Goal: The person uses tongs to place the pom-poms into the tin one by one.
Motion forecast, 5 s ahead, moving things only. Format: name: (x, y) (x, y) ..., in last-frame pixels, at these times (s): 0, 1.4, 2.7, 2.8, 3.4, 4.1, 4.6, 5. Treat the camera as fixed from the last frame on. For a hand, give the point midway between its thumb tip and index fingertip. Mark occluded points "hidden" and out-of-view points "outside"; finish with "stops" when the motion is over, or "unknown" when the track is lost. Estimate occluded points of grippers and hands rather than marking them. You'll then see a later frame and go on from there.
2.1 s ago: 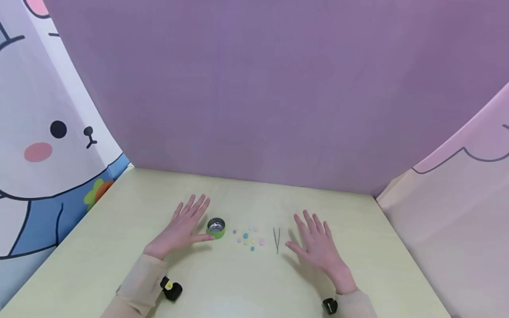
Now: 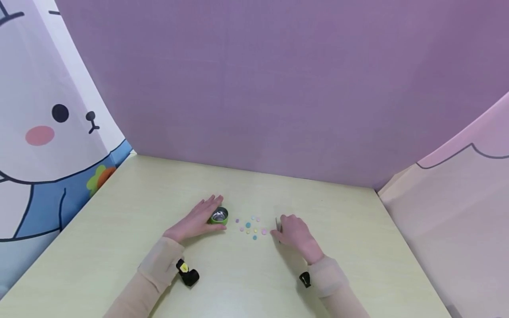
metal tweezers: (279, 228) (275, 224) (275, 216) (274, 217) (266, 218) (266, 219) (265, 217) (262, 216)
right hand: (275, 233) (280, 230) (279, 221) (278, 221) (270, 222) stops

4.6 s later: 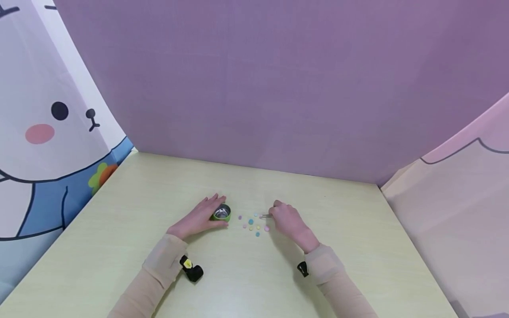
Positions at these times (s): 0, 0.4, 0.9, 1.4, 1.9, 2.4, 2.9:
metal tweezers: (268, 215) (265, 213) (259, 211) (246, 208) (234, 209) stops
small pale pink pom-pom: (261, 216) (258, 214) (252, 211) (239, 208) (227, 210) (223, 211) hidden
right hand: (272, 217) (270, 216) (262, 217) (252, 208) (237, 212) stops

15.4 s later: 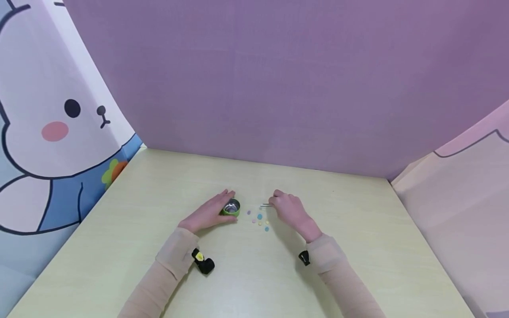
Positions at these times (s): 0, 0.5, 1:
metal tweezers: (267, 205) (262, 204) (257, 201)
pale blue pom-pom: (261, 206) (256, 204) (251, 201)
right hand: (271, 204) (267, 203) (261, 200)

